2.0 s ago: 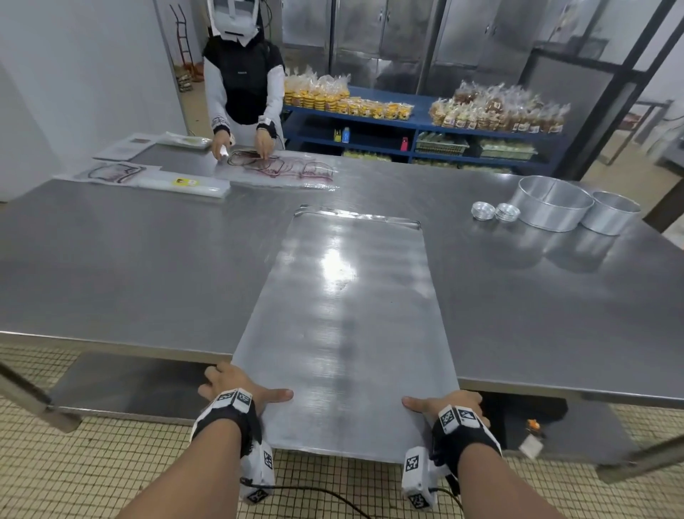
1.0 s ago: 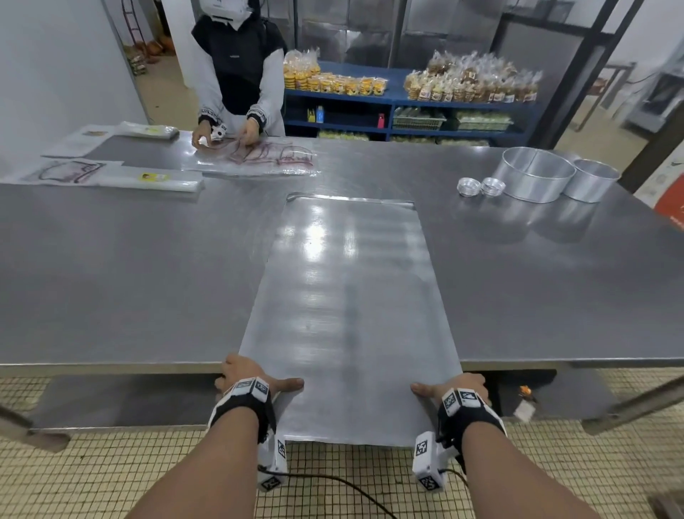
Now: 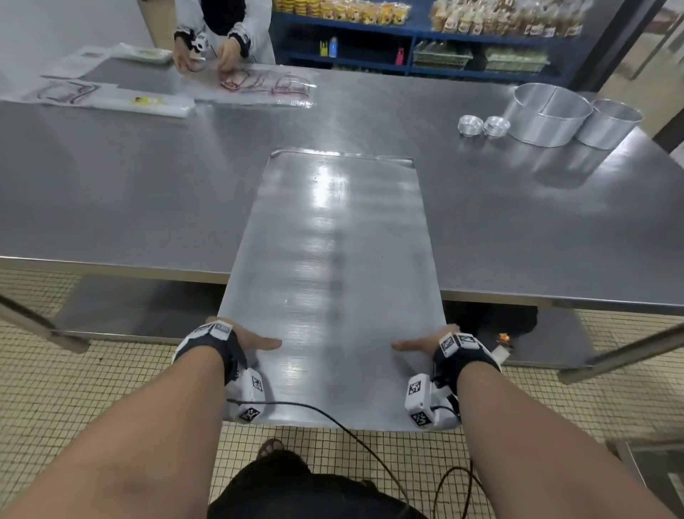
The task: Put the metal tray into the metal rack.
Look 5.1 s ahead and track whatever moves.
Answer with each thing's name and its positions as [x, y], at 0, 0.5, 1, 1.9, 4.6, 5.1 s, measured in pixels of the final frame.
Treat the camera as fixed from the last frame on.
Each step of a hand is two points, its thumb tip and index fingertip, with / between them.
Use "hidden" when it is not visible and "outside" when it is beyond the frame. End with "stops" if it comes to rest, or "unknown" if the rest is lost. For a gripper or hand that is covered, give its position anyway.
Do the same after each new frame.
flat metal baking tray: [338, 276] [333, 275] [331, 275] [536, 338] outside outside
left hand: [287, 348]/[241, 348] [265, 269]/[240, 283] [274, 271]/[249, 289] [461, 269]/[425, 257] outside outside
right hand: [388, 350]/[438, 342] [393, 283]/[428, 305] [392, 282]/[429, 304] [651, 417]/outside unknown

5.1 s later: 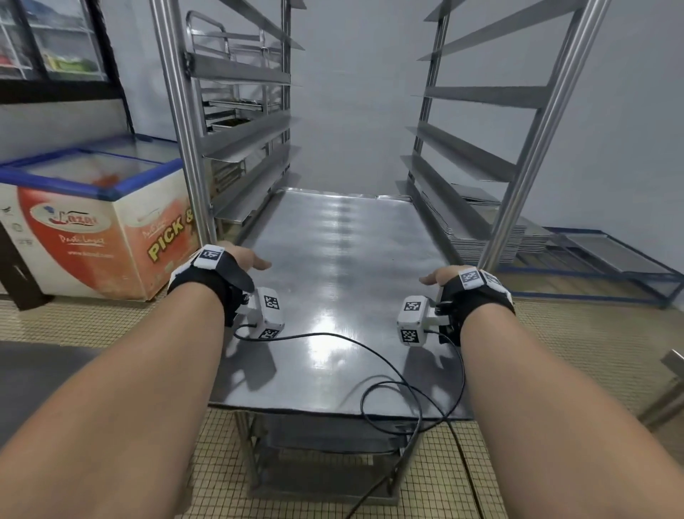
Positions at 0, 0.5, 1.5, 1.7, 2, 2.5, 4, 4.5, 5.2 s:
flat metal baking tray: [342, 278] [330, 286] [346, 250] [350, 237] [353, 222] [355, 215] [346, 200] [346, 183] [345, 163]
tall metal tray rack: [344, 230] [344, 230] [344, 230] [344, 230] [344, 230] [344, 230] [348, 193] [348, 177] [346, 155]
left hand: [270, 268]/[235, 261] [318, 328]/[286, 306] [298, 340]/[318, 305] [303, 319]/[321, 287] [305, 290]/[325, 262] [310, 272]/[326, 244] [209, 173]/[193, 180] [233, 162]/[219, 164] [259, 140]/[245, 147]
right hand: [423, 281]/[440, 280] [396, 307]/[433, 307] [390, 349]/[380, 322] [387, 327]/[378, 304] [381, 295]/[376, 278] [379, 278]/[373, 263] [504, 201]/[516, 208] [479, 183]/[488, 190] [444, 164]/[453, 167]

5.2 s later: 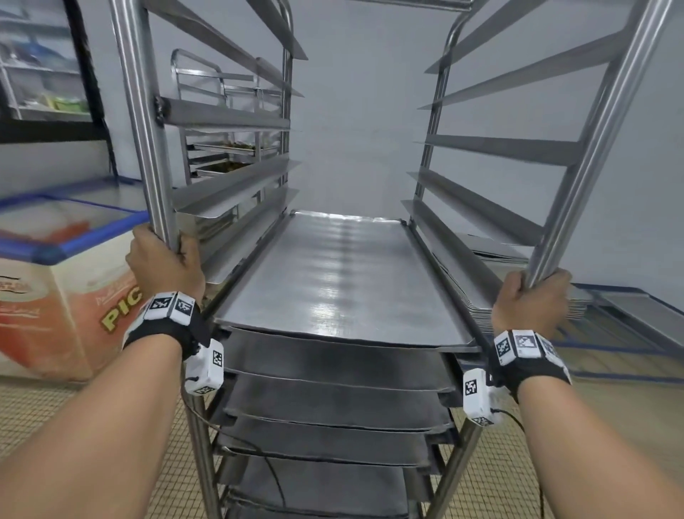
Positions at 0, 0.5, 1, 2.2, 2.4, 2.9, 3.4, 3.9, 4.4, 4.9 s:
flat metal baking tray: [344, 270] [348, 237] [356, 219] [364, 190] [363, 186] [362, 181] [365, 176] [365, 173] stops
tall metal tray rack: [347, 257] [351, 230] [360, 214] [366, 188] [364, 183] [363, 178] [366, 172] [366, 169] stops
left hand: [179, 231]/[161, 238] [227, 210]/[213, 210] [255, 196]/[243, 196] [300, 178]/[291, 177] [302, 175]/[295, 176] [310, 170]/[303, 170] [316, 165]/[311, 166] [321, 163]/[315, 163] stops
right hand: [530, 275]/[545, 279] [493, 242]/[507, 246] [469, 224]/[481, 227] [436, 193]/[442, 193] [432, 190]/[436, 190] [424, 183]/[428, 184] [417, 178]/[422, 179] [414, 174]/[418, 174] stops

